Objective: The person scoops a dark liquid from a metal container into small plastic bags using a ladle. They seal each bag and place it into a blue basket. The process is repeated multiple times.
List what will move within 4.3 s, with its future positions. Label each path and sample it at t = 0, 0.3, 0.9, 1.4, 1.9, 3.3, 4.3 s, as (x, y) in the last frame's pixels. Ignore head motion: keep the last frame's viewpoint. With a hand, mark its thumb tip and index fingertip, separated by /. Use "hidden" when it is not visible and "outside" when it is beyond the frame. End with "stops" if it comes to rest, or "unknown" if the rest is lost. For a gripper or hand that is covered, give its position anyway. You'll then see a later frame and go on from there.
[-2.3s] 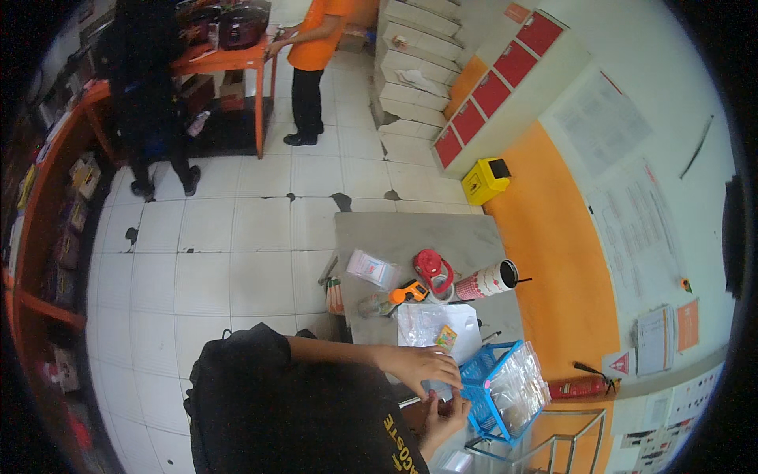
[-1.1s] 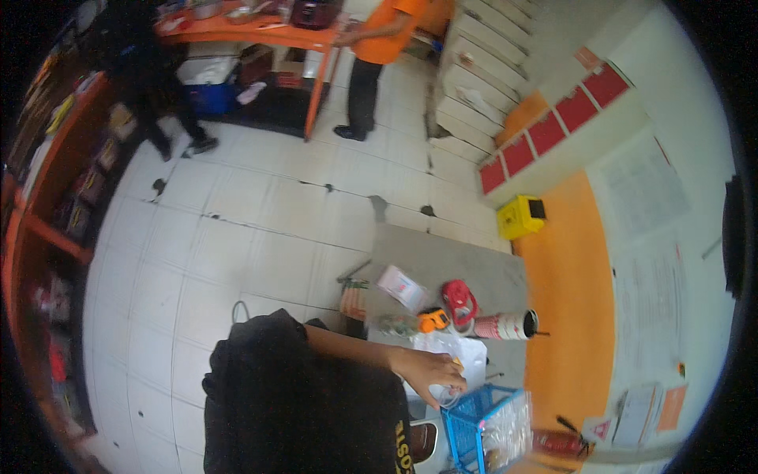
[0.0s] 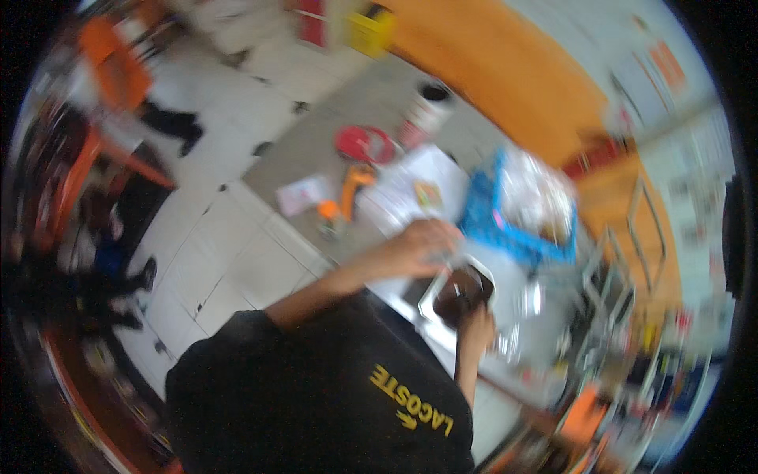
black ladle: (464, 302) (461, 296) (483, 320) (512, 330) (542, 333) (461, 330) (493, 336)
small clear zip bag: (448, 251) (436, 237) (473, 251) (480, 256) (507, 289) (480, 278) (542, 338)
left hand: (442, 273)/(453, 247) (430, 258)/(444, 220) (466, 270)/(489, 237) (476, 279)/(500, 248) (495, 312)/(523, 282) (469, 292)/(476, 282) (532, 343)/(546, 325)
right hand: (468, 307)/(476, 308) (467, 314)/(471, 312) (486, 346)/(488, 345) (516, 368)/(517, 363) (542, 377)/(546, 373) (475, 350)/(483, 343) (534, 338)/(539, 339)

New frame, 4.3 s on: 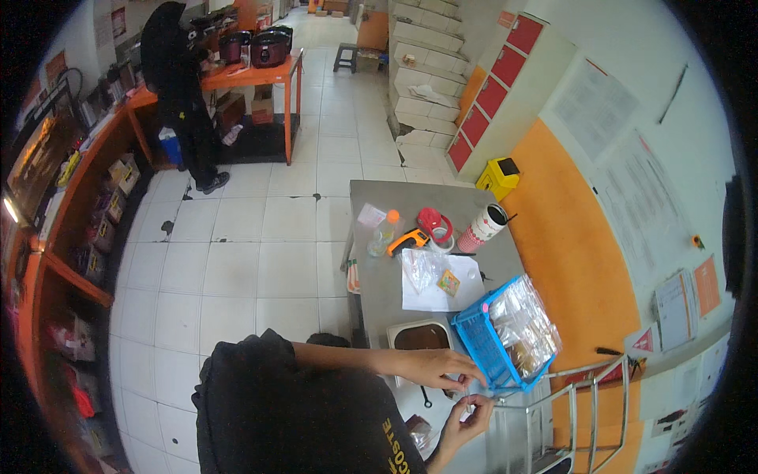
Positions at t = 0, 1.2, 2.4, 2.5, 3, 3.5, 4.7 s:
small clear zip bag: (470, 398) (407, 423) (406, 426) (406, 426) (414, 421) (413, 425) hidden
left hand: (461, 391)/(481, 382) (411, 416)/(409, 416) (409, 418)/(408, 418) (410, 418)/(409, 419) (412, 415)/(414, 413) (414, 416)/(419, 417) (324, 435)/(326, 432)
right hand: (462, 398)/(466, 403) (418, 431)/(423, 437) (416, 448)/(417, 454) (425, 443)/(423, 446) (415, 429)/(419, 425) (413, 429)/(422, 426) (492, 342)/(494, 341)

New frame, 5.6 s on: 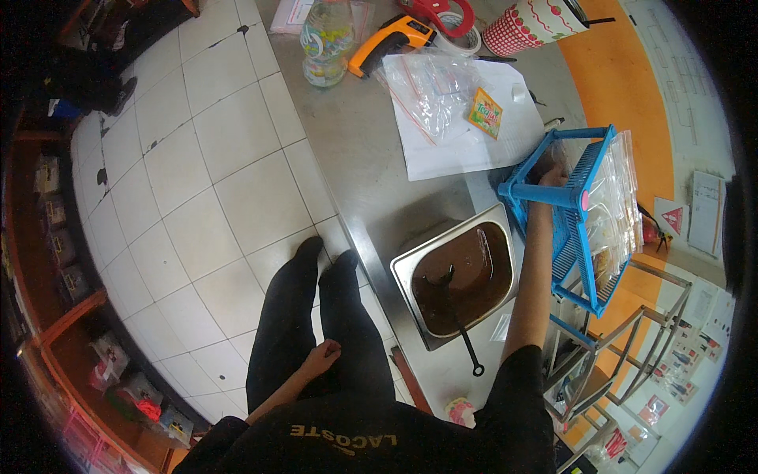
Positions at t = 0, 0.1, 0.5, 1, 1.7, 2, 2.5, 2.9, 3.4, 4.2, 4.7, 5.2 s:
black ladle: (459, 326) (459, 326) (459, 326) (459, 326) (459, 326) (459, 326) hidden hidden hidden (458, 323) (453, 295) (474, 315)
small clear zip bag: hidden hidden hidden (507, 310) (513, 356) (468, 359) (516, 364) (512, 355) (483, 368) (425, 339) (374, 378) (425, 271)
left hand: (340, 353)/(338, 346) (340, 351)/(338, 345) (318, 334)/(325, 333) (301, 322)/(300, 318) (498, 357)/(504, 339) (493, 351)/(503, 333) (478, 399)/(484, 383) (478, 387)/(483, 376) (484, 347)/(499, 289) (403, 375)/(458, 329) (354, 411)/(404, 363) (418, 302)/(473, 244)
right hand: (541, 169)/(547, 163) (542, 169)/(548, 163) (526, 231)/(539, 220) (504, 320)/(510, 319) (525, 377)/(519, 362) (507, 367)/(505, 361) (469, 381)/(478, 385) (477, 396)/(480, 396) (508, 386)/(520, 389) (459, 320)/(478, 322) (459, 298)/(462, 299) (479, 331)/(482, 325)

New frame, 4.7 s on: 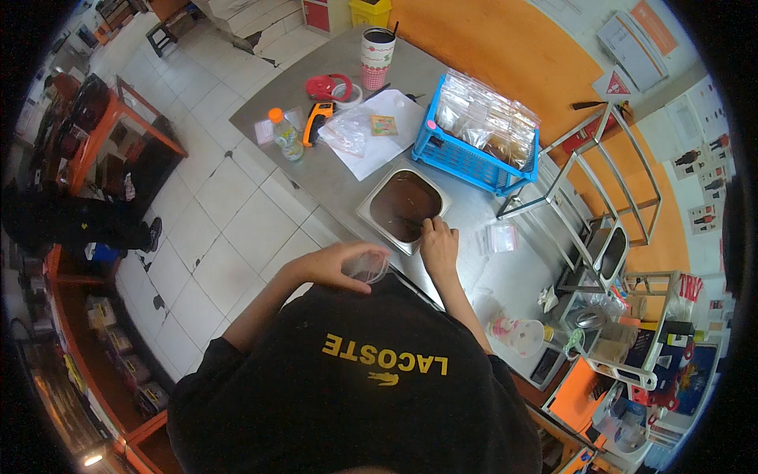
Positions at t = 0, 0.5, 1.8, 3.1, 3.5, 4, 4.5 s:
black ladle: (417, 226) (427, 224) (456, 182) (452, 187) stops
small clear zip bag: (367, 265) (353, 193) (402, 185) (410, 201) (411, 205) (425, 188) (469, 174)
left hand: (366, 292)/(383, 254) (363, 211)/(362, 172) (411, 209)/(405, 160) (395, 198)/(395, 176) (407, 209)/(409, 186) (422, 199)/(420, 162) (378, 228)/(376, 205)
right hand: (424, 228)/(428, 228) (440, 234)/(441, 230) (492, 204)/(493, 200) (427, 215)/(430, 207) (417, 210)/(423, 206) (434, 199)/(440, 180) (475, 166)/(472, 164)

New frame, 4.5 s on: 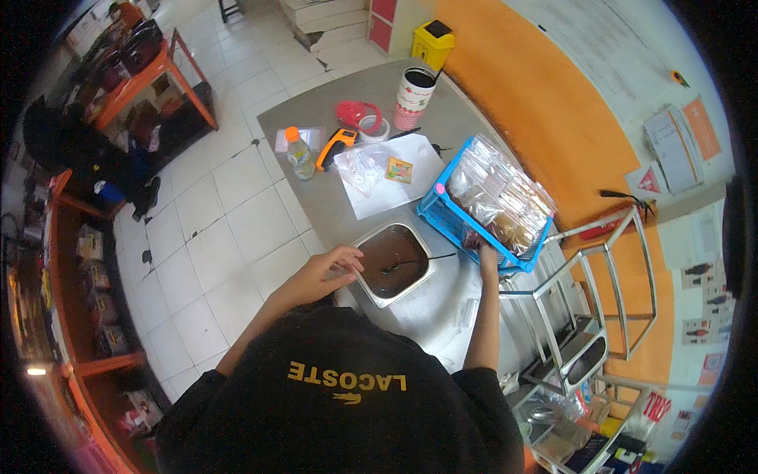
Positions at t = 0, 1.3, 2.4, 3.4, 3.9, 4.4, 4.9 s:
black ladle: (422, 260) (422, 260) (422, 260) (422, 260) (422, 260) (417, 266) (389, 275)
small clear zip bag: hidden hidden (411, 275) (396, 269) (395, 279) (338, 248) (311, 229)
left hand: (354, 277)/(361, 255) (336, 286)/(343, 277) (401, 279)/(405, 265) (390, 278)/(386, 245) (381, 295)/(402, 258) (346, 267)/(351, 227) (319, 243)/(318, 210)
right hand: (481, 235)/(479, 232) (468, 232)/(472, 227) (431, 283)/(437, 285) (413, 282)/(425, 282) (396, 291)/(408, 275) (430, 265)/(439, 255) (400, 276)/(403, 271)

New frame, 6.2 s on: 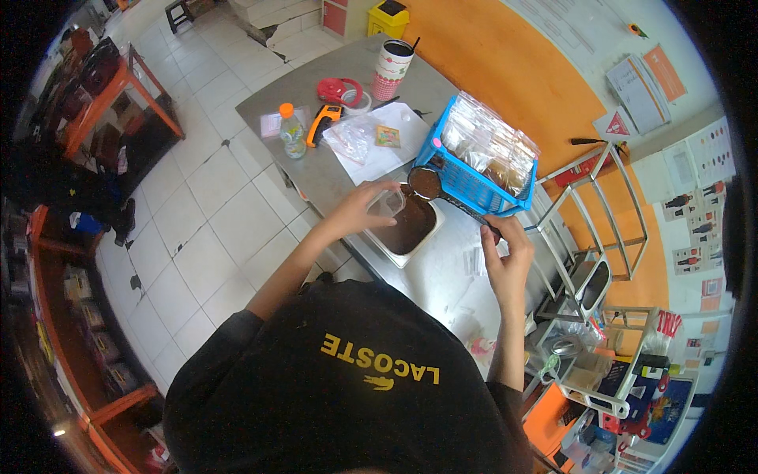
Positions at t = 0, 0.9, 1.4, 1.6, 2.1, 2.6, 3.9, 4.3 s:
black ladle: (456, 204) (439, 216) (441, 224) (420, 243) (392, 242) (392, 242) hidden hidden
small clear zip bag: (387, 203) (395, 204) (386, 205) (386, 198) (395, 224) (400, 228) (304, 204) (333, 213)
left hand: (392, 224)/(394, 187) (402, 229)/(404, 181) (389, 221)/(389, 194) (382, 217)/(385, 205) (387, 226)/(394, 212) (387, 225)/(398, 205) (287, 225)/(282, 199) (318, 214)/(323, 205)
right hand: (485, 229)/(486, 220) (474, 231)/(474, 224) (460, 241)/(460, 240) (442, 244)/(445, 229) (418, 234)/(420, 225) (414, 235)/(422, 216) (336, 199)/(333, 187) (349, 203)/(350, 190)

